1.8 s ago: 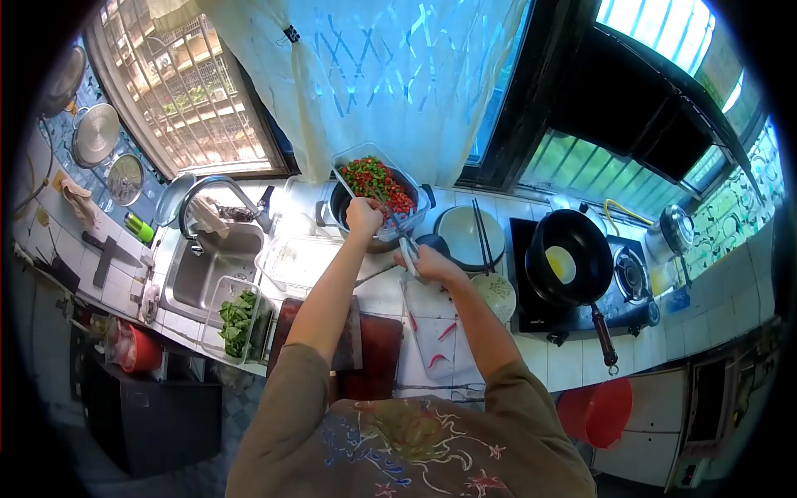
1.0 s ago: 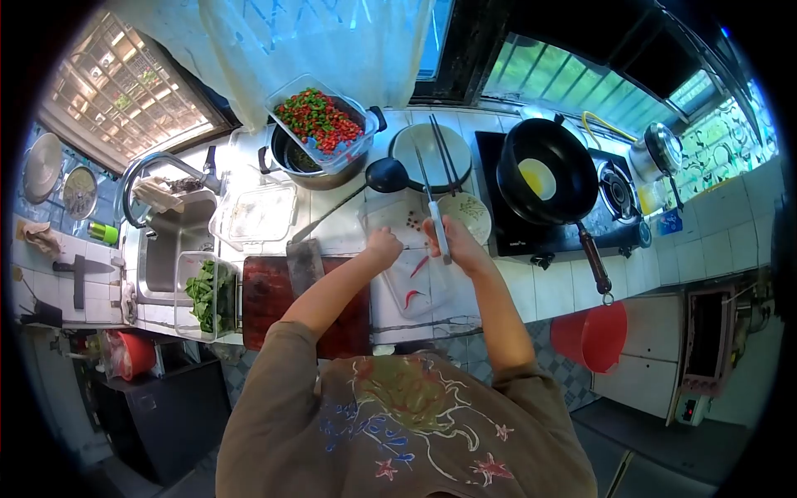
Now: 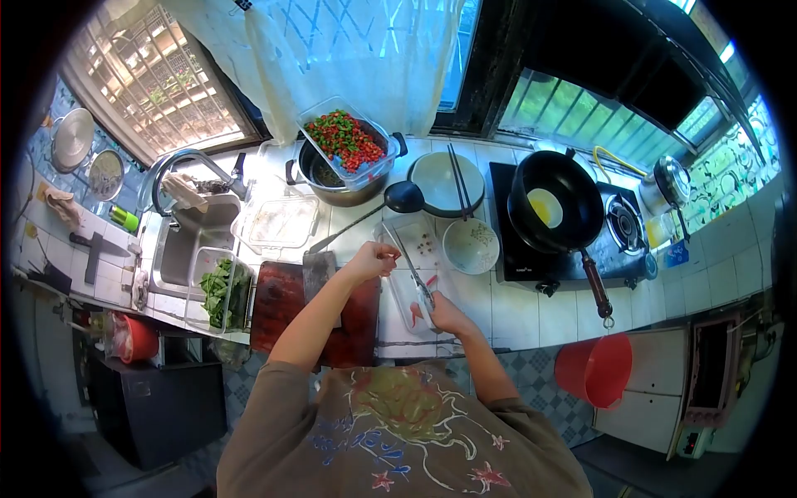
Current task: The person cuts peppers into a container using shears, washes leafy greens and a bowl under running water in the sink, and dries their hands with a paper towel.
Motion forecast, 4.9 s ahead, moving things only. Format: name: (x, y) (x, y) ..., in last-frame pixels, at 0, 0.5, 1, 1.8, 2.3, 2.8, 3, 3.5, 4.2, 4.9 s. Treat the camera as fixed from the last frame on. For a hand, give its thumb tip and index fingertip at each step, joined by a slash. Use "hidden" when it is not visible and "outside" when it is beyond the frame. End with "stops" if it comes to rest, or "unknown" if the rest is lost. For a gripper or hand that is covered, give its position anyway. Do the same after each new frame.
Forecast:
kitchen shears with pale handles: (417, 279) (415, 279) (394, 235) (360, 193) (360, 191) (359, 193) (359, 193) (363, 194) (362, 195) (443, 208)
red chili pepper: (389, 256) (390, 255) (370, 199) (337, 161) (340, 161) (338, 161) (338, 160) (340, 160) (340, 159) hidden
left hand: (394, 263)/(399, 256) (398, 262)/(401, 257) (371, 210)/(378, 207) (341, 165)/(345, 163) (339, 165)/(340, 164) (340, 163)/(341, 166) (339, 164)/(339, 165) (338, 163)/(342, 162) (338, 160)/(335, 166) (415, 269)/(414, 268)
right hand: (411, 309)/(421, 307) (408, 303)/(418, 305) (388, 267)/(404, 255) (350, 203)/(363, 209) (352, 205)/(363, 212) (349, 206)/(361, 215) (350, 203)/(364, 211) (354, 205)/(366, 215) (350, 206)/(360, 213) (438, 215)/(431, 228)

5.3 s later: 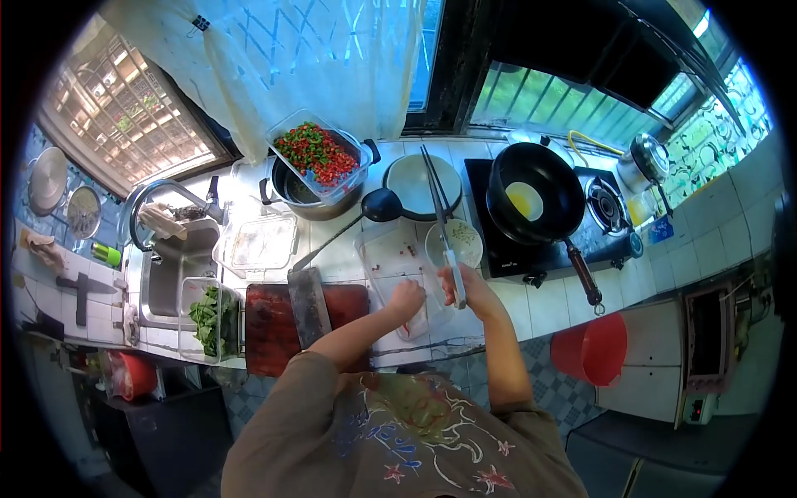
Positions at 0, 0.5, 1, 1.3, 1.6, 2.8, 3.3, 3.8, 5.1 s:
kitchen shears with pale handles: (448, 253) (383, 250) (386, 287) (401, 294) (357, 235) (339, 144) (345, 152) (354, 193) (347, 202)
red chili pepper: (390, 274) (355, 238) (362, 253) (380, 258) (330, 197) (306, 176) (304, 174) (318, 175) (321, 176)
left hand: (418, 298)/(415, 295) (351, 229)/(364, 226) (361, 268)/(364, 260) (382, 277)/(386, 265) (337, 214)/(340, 202) (315, 180)/(318, 180) (311, 178)/(314, 174) (325, 180)/(332, 179) (325, 178)/(329, 179)
right hand: (448, 270)/(441, 276) (383, 286)/(401, 262) (378, 301)/(389, 308) (395, 316)/(401, 315) (350, 251)/(363, 254) (354, 149)/(362, 141) (361, 175)/(374, 158) (349, 217)/(371, 217) (335, 215)/(362, 227)

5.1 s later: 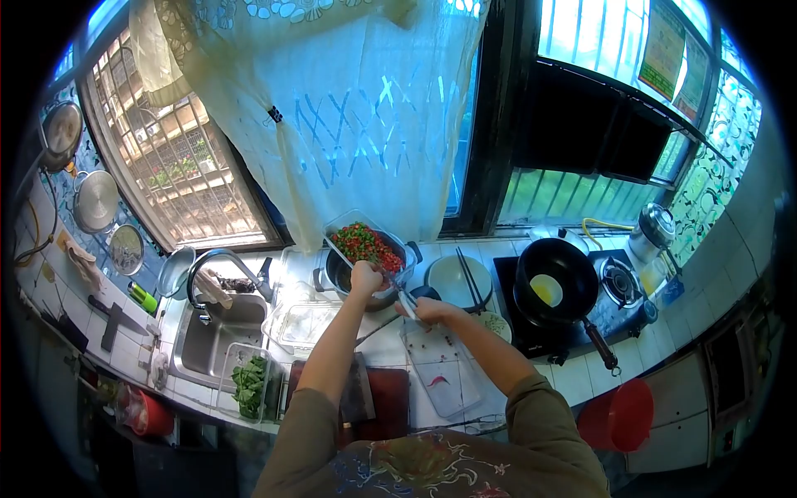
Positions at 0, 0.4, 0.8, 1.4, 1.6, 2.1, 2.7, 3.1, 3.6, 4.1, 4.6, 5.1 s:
kitchen shears with pale handles: (401, 295) (401, 294) (401, 294) (404, 292) (422, 292) (479, 334) (472, 400) (458, 397) (450, 393) (390, 300) stops
curved red chili pepper: (438, 380) (438, 380) (438, 380) (438, 380) (438, 380) (439, 373) (439, 365) (439, 372) (423, 362) (373, 276) stops
left hand: (380, 274)/(383, 274) (379, 276)/(383, 272) (378, 273)/(377, 272) (377, 264)/(368, 270) (373, 263)/(372, 263) (447, 377)/(448, 373) (440, 370)/(441, 365) (440, 377)/(443, 372) (429, 364)/(431, 363) (376, 279)/(380, 276) stops
right hand: (393, 305)/(412, 317) (393, 309)/(413, 318) (392, 306)/(411, 316) (396, 299)/(411, 311) (425, 280)/(418, 312) (499, 332)/(477, 364) (471, 419)/(477, 420) (454, 412)/(458, 415) (447, 405)/(454, 410) (386, 314)/(401, 320) (388, 316)/(398, 321) (384, 316)/(393, 318)

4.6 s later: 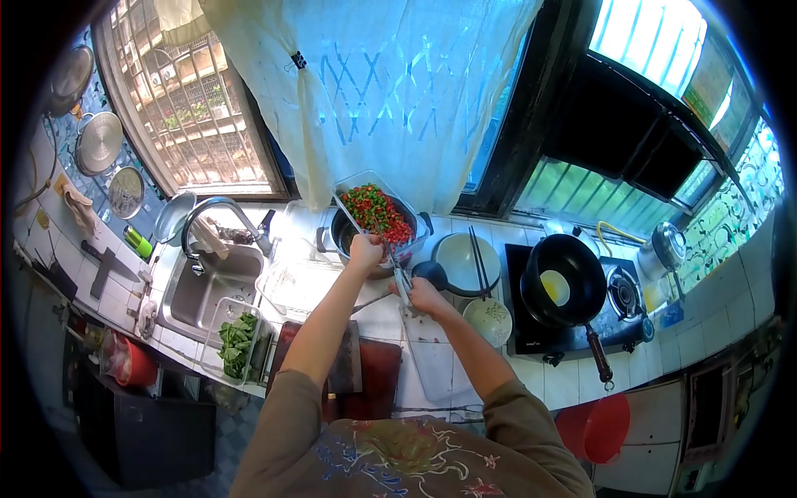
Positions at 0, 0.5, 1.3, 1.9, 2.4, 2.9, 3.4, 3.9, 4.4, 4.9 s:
kitchen shears with pale handles: (397, 271) (397, 276) (403, 272) (405, 272) (411, 265) (462, 327) (484, 349) (434, 369) (423, 373) (423, 373)
clear rectangular plastic tray: (440, 351) (440, 351) (440, 351) (440, 351) (440, 351) (438, 346) (434, 365) (239, 422) (145, 383) (152, 319)
left hand: (380, 245)/(387, 247) (379, 245)/(383, 245) (385, 242)/(386, 245) (384, 240)/(386, 241) (381, 238)/(373, 227) (430, 368)/(414, 368) (405, 385)/(401, 387) (236, 422)/(227, 426) (145, 386)/(141, 387) (150, 320)/(149, 321)
right hand: (391, 289)/(401, 295) (387, 289)/(395, 291) (395, 286)/(404, 291) (396, 284)/(405, 295) (401, 284)/(417, 286) (468, 359)/(480, 354) (487, 379)/(497, 367) (434, 388)/(447, 386) (347, 378)/(354, 379) (181, 326)/(183, 324)

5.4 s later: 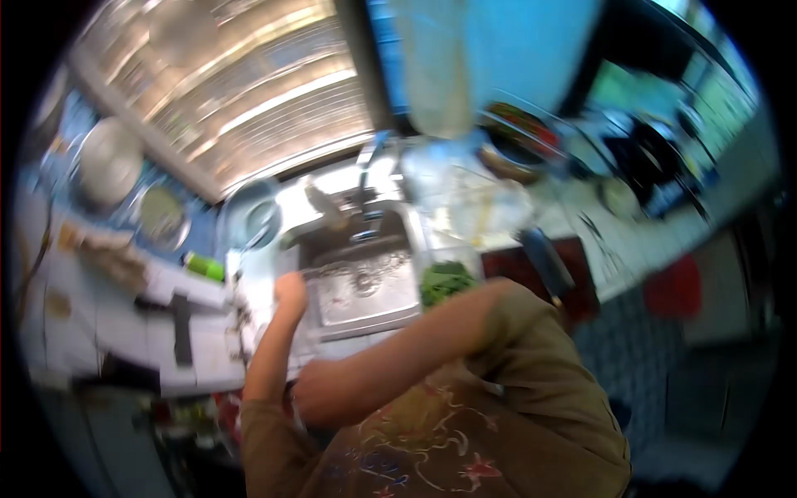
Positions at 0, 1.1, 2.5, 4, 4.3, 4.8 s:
clear rectangular plastic tray: (355, 291) (306, 303) outside hidden hidden hidden
clear plastic tub for greens: (448, 279) (448, 279) (448, 279) (406, 305) (333, 285) (361, 269)
bunch of leafy greens: (446, 284) (446, 284) (446, 284) (409, 308) (341, 287) (364, 273)
left hand: (297, 285)/(296, 287) (284, 287)/(284, 287) (584, 478)/(583, 466) (387, 328)/(388, 323) (332, 312)/(331, 310) (361, 291)/(359, 291)
right hand: (330, 416)/(333, 407) (353, 338)/(364, 325) outside (442, 314)/(453, 311) (417, 183)/(417, 184) (399, 143)/(394, 147)

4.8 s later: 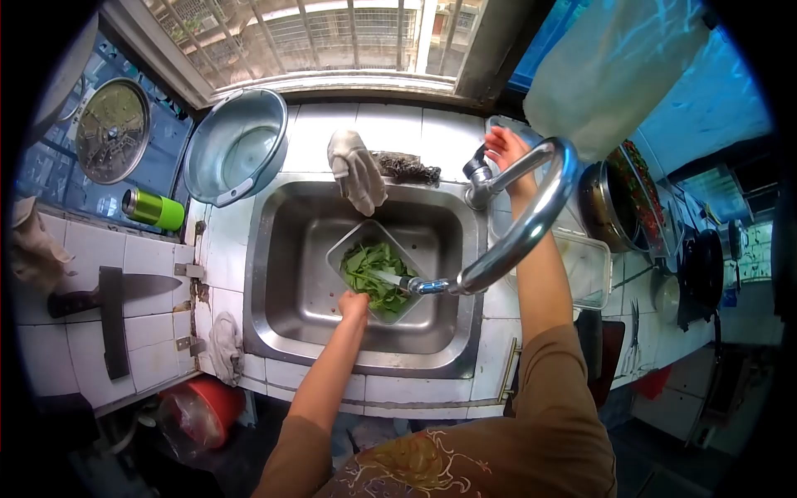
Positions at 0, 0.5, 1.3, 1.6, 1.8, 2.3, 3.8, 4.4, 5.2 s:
clear plastic tub for greens: (376, 270) (360, 256) (366, 265) (358, 287) stops
bunch of leafy greens: (377, 275) (354, 264) (392, 280) (351, 277) (362, 307) (359, 289) (348, 284) (351, 284) (357, 292)
left hand: (366, 297)/(362, 293) (396, 246)/(409, 244) (348, 275)/(320, 252) (338, 279)/(321, 261) (345, 276)/(325, 261) stops
right hand: (506, 129)/(493, 130) (397, 256)/(395, 255) (354, 275)/(354, 249) (348, 268)/(358, 246) (352, 292)/(350, 250) (357, 299)/(345, 262) (352, 283)/(357, 253) (355, 273)/(358, 253) (351, 285)/(352, 254)

